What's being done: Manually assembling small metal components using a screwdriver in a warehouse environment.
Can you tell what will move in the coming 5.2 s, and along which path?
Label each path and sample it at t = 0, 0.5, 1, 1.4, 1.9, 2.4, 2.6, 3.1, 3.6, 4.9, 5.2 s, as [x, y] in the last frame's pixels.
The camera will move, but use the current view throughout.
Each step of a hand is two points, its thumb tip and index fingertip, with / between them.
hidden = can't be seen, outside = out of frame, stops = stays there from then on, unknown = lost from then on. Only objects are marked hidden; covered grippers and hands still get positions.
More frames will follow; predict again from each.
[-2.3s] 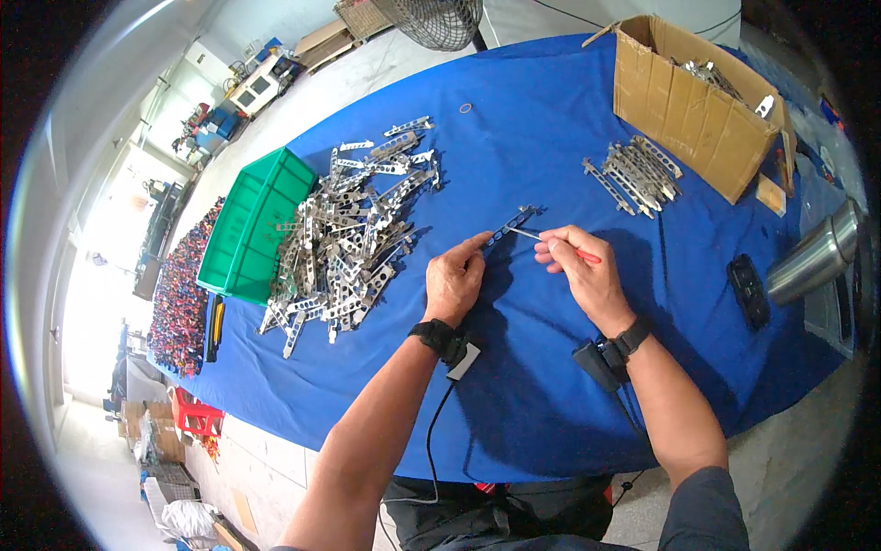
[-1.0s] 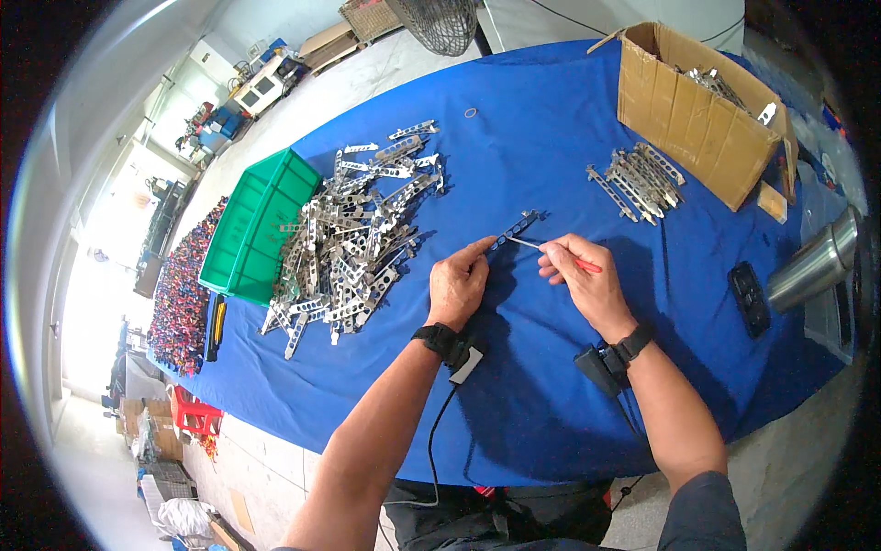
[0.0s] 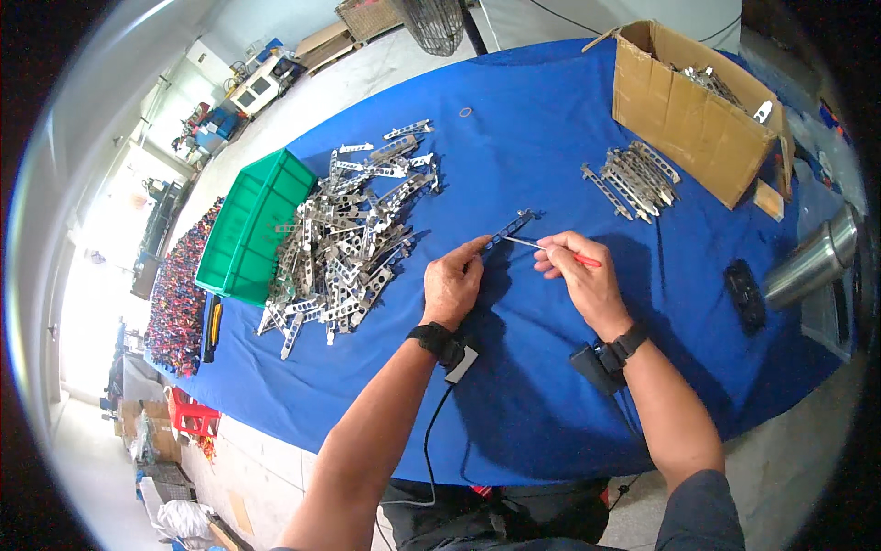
right hand: [552, 242]/[540, 244] [553, 243]/[540, 245] [548, 247]/[536, 249] [548, 246]/[536, 248] [549, 244]/[537, 247] [550, 245]/[536, 247] [550, 245]/[537, 249] [550, 243]/[538, 246] [542, 251]/[529, 254] stops

